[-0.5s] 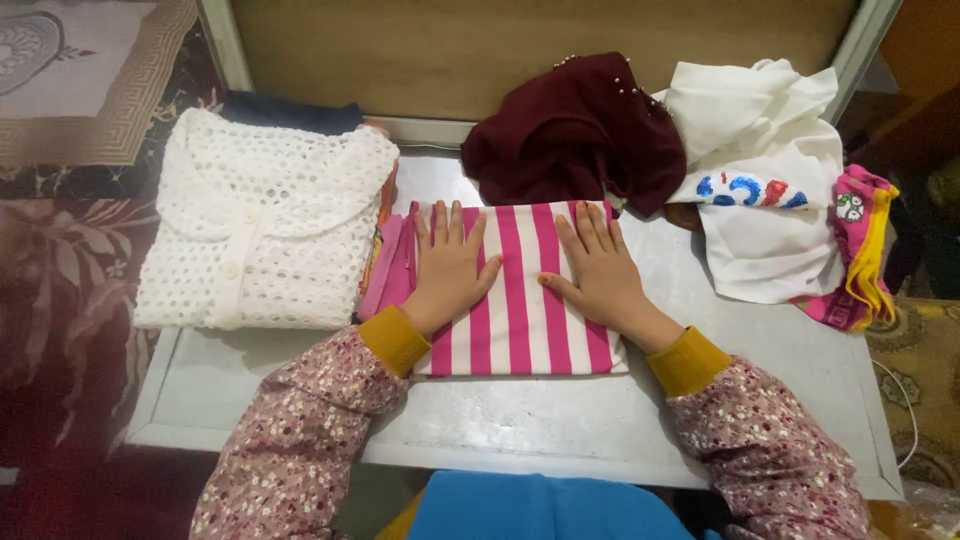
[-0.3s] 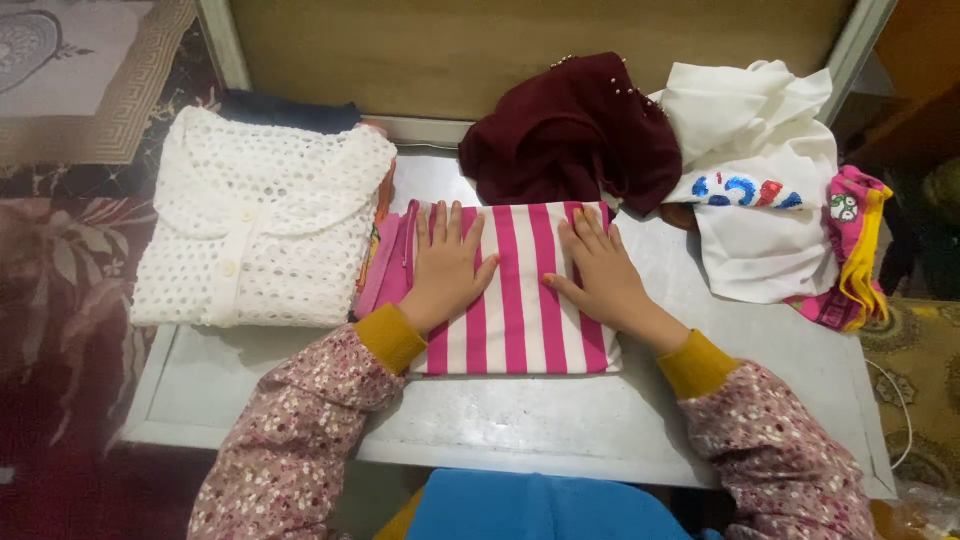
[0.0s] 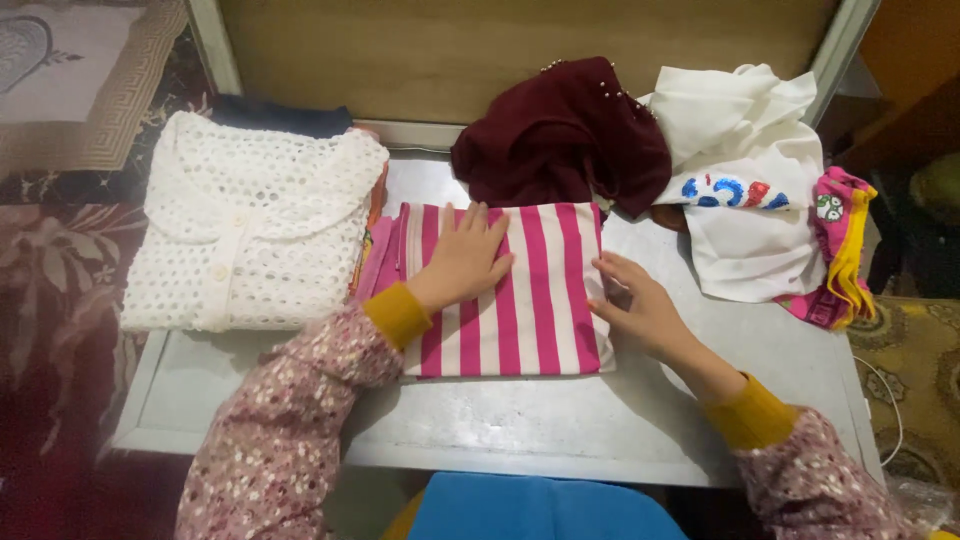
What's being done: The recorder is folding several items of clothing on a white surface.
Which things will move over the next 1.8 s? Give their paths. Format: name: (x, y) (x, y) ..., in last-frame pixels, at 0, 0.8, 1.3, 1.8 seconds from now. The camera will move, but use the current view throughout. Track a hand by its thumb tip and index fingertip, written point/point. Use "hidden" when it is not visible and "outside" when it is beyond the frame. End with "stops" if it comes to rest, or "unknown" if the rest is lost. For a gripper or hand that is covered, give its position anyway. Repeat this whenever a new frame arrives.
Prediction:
pink and white striped garment: (498, 291) (504, 339) (487, 357) (547, 232)
left hand: (510, 256)/(506, 216) (525, 292)/(534, 273) (479, 327)/(501, 313) (430, 223)/(431, 185)
right hand: (588, 310)/(594, 262) (564, 377)/(563, 355) (608, 368)/(604, 354) (730, 218)/(695, 211)

